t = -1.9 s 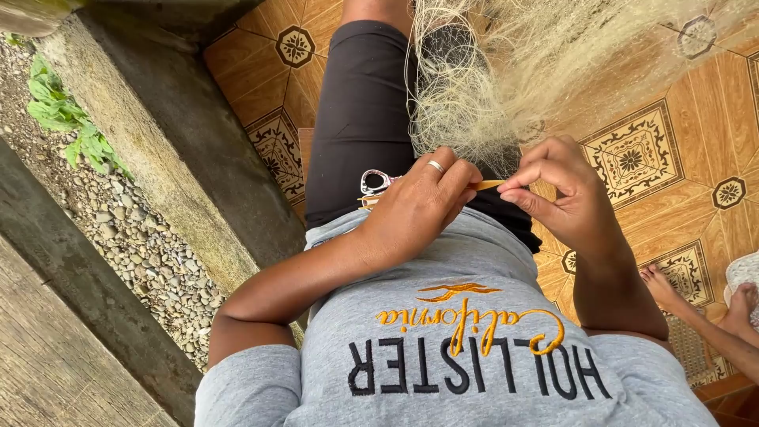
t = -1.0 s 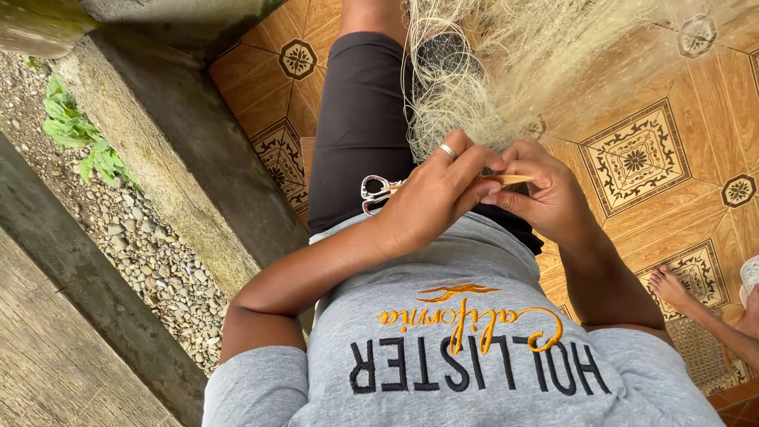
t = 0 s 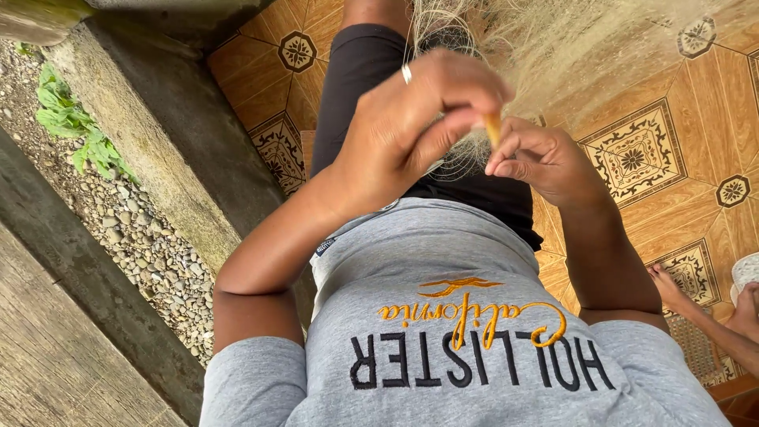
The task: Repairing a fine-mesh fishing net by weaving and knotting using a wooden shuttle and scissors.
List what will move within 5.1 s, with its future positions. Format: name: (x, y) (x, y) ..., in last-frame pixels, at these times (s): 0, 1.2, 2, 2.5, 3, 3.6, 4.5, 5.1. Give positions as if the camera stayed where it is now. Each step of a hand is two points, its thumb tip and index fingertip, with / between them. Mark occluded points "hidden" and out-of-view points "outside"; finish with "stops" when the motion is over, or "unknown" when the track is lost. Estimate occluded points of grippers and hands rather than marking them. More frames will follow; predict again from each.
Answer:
wooden netting shuttle: (486, 116) (435, 133) (475, 221) (399, 197) (313, 202) (404, 215) (418, 158) (403, 196)
pale fine-mesh fishing net: (522, 59) (506, 69) (513, 65) (521, 59) (519, 61) (524, 64) (520, 64) (527, 65)
left hand: (487, 124)/(490, 105) (472, 162)/(462, 178) (468, 256)/(486, 263) (449, 204)/(449, 146) (230, 180)/(279, 197) (460, 222)/(434, 221) (467, 137)/(480, 162) (450, 183)/(470, 197)
right hand: (497, 172)/(494, 172) (501, 177)/(499, 182) (498, 158)/(496, 159) (481, 173)/(480, 167) (477, 178)/(478, 173) (501, 169)/(495, 168) (509, 156)/(501, 148) (495, 163)/(489, 140)

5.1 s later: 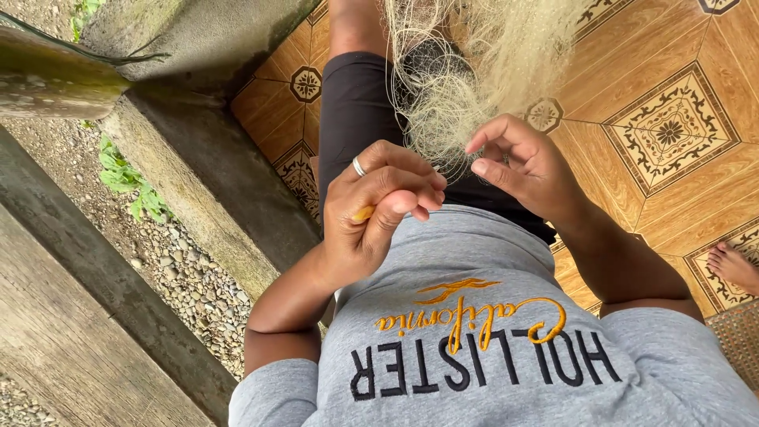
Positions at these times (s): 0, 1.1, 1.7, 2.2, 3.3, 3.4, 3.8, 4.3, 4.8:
wooden netting shuttle: (370, 211) (307, 109) (268, 115) (416, 180) (422, 161) (419, 155) (420, 131) (360, 66) (397, 113)
pale fine-mesh fishing net: (489, 69) (485, 72) (476, 66) (478, 57) (472, 45) (475, 40) (475, 49) (465, 60) (475, 59)
left hand: (407, 194)/(436, 203) (302, 71)/(329, 105) (245, 93)/(265, 60) (431, 167)/(422, 130) (428, 135)/(424, 101) (426, 130)/(429, 105) (411, 94)/(418, 93) (302, 50)/(311, 28) (419, 140)/(433, 119)
right hand: (474, 165)/(466, 145) (453, 163)/(450, 165) (465, 127)/(462, 125) (451, 109)/(451, 109) (438, 123)/(439, 125) (431, 133)/(437, 134) (432, 133)/(433, 134) (431, 135)/(432, 137) (438, 134)/(440, 133)

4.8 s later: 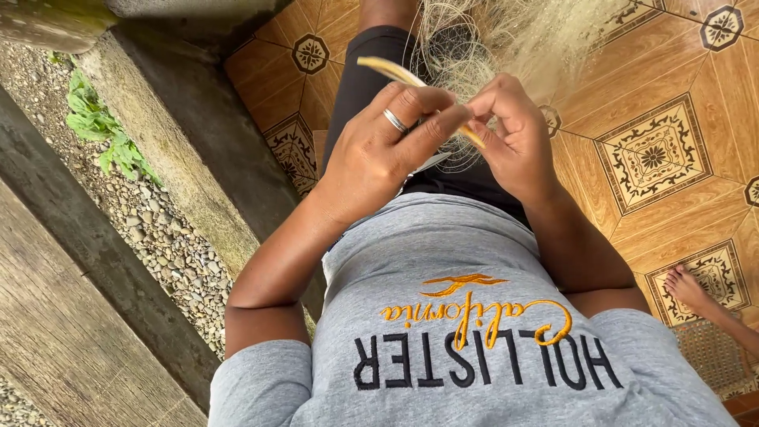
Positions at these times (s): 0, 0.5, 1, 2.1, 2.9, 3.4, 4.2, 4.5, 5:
wooden netting shuttle: (427, 95) (398, 79) (453, 148) (383, 151) (349, 128) (376, 120) (365, 125) stops
left hand: (446, 127)/(466, 106) (442, 116)/(459, 95) (461, 167)/(498, 141) (432, 149)/(396, 171) (376, 108)/(379, 140) (425, 110)/(430, 77) (422, 110)/(396, 132) (431, 115)/(394, 137) (409, 98)/(387, 130)
right hand: (460, 123)/(462, 122) (456, 124)/(466, 126) (449, 124)/(457, 124) (468, 121)/(469, 125) (468, 124)/(469, 130) (467, 130)/(469, 134) (470, 138)/(464, 130) (468, 139)/(466, 133) (468, 124)/(464, 123)

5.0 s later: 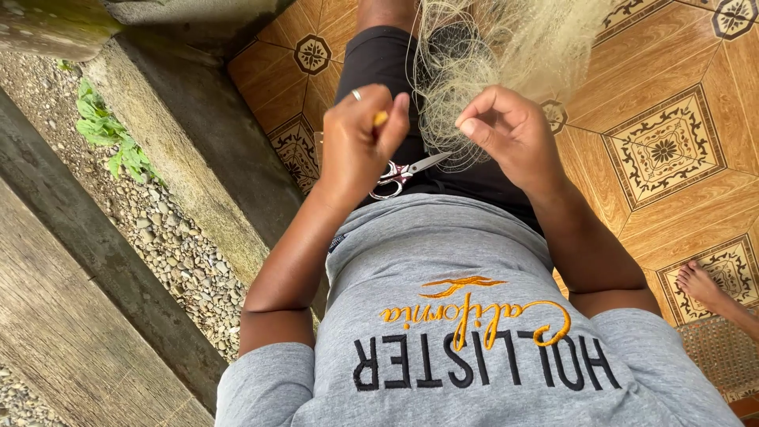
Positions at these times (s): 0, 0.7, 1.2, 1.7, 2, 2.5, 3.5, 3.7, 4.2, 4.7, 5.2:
wooden netting shuttle: (365, 126) (372, 145) (382, 147) (381, 148) (382, 153) (364, 136) (392, 157) (392, 147) (394, 136) (391, 159) (390, 154)
left hand: (404, 99)/(383, 132) (437, 138)/(456, 120) (435, 135)/(436, 141) (430, 137)/(434, 140) (436, 150)/(435, 145) (411, 123)/(404, 131) (439, 143)/(434, 153) (429, 133)/(424, 153) (429, 121)/(434, 149) (445, 150)/(453, 120) (453, 148)/(439, 155)
right hand: (464, 124)/(460, 122) (454, 141)/(463, 140) (454, 143)/(454, 138) (456, 137)/(456, 133) (457, 138)/(461, 134) (475, 129)/(476, 127) (465, 131)/(462, 130) (463, 137)/(463, 131) (460, 144)/(461, 139) (458, 141)/(462, 138) (453, 145)/(458, 141)

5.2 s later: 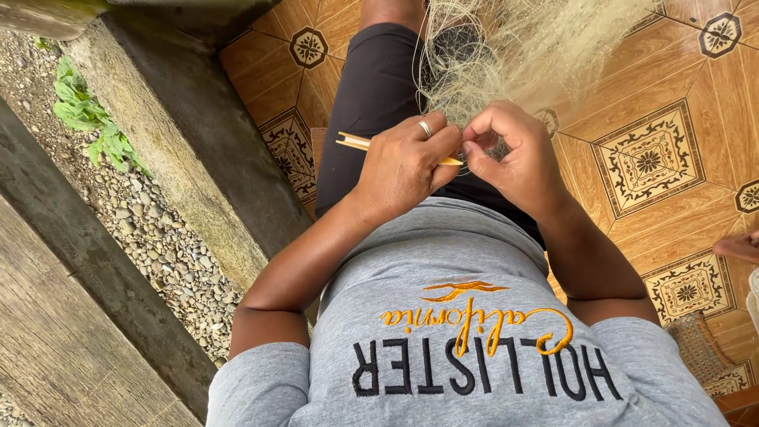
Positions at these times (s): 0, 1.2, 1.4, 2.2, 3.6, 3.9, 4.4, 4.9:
wooden netting shuttle: (398, 151) (411, 138) (414, 133) (449, 140) (453, 144) stops
scissors with white and maroon handles: (415, 167) (415, 167) (415, 167) (415, 167) (460, 207) (456, 203) (447, 208) (468, 153)
pale fine-mesh fishing net: (519, 57) (524, 53) (523, 52) (532, 48) (541, 41) (540, 43) (541, 46) (533, 50)
left hand: (461, 148)/(446, 154) (448, 125)/(448, 144) (454, 117)/(456, 137) (466, 164)/(465, 144) (442, 224)/(445, 187) (441, 222)/(440, 183) (436, 226)/(440, 190) (451, 164)/(452, 140)
right hand: (461, 145)/(466, 141) (463, 135)/(462, 131) (470, 129)/(468, 131) (500, 110)/(494, 115) (506, 126)/(499, 130) (497, 133)/(489, 137) (494, 134)/(490, 138) (470, 150)/(469, 151)

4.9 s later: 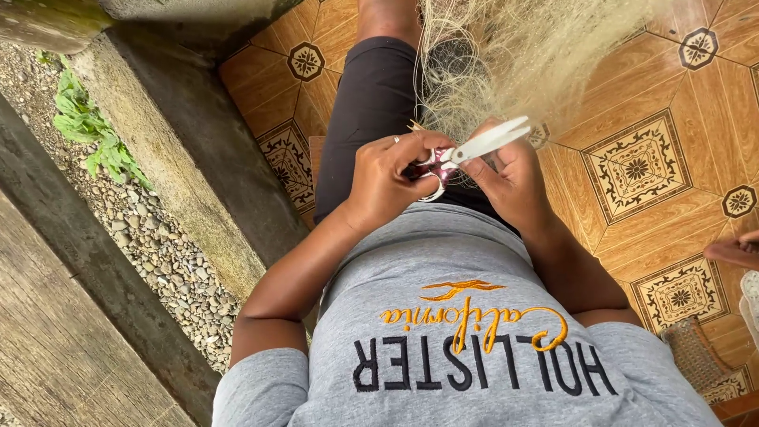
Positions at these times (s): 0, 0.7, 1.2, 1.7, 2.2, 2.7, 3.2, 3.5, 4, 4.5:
scissors with white and maroon handles: (453, 158) (446, 151) (441, 150) (433, 139) (428, 153) (434, 180) (436, 169) (437, 171) (436, 173) (429, 173)
left hand: (443, 171)/(444, 147) (444, 167)/(439, 156) (449, 162)/(445, 155) (448, 159)/(443, 153) (443, 166)/(427, 137) (429, 207)/(417, 189) (432, 189)/(424, 169) (430, 188)/(424, 169) (431, 189)/(424, 172) (442, 197)/(432, 170)
right hand: (462, 157)/(461, 158) (461, 158)/(462, 162) (457, 163)/(458, 168) (457, 161)/(454, 157) (470, 141)/(468, 141) (475, 126)/(471, 128) (467, 143)/(464, 147) (467, 147)/(467, 147) (466, 149)/(469, 149) (472, 139)/(472, 141)

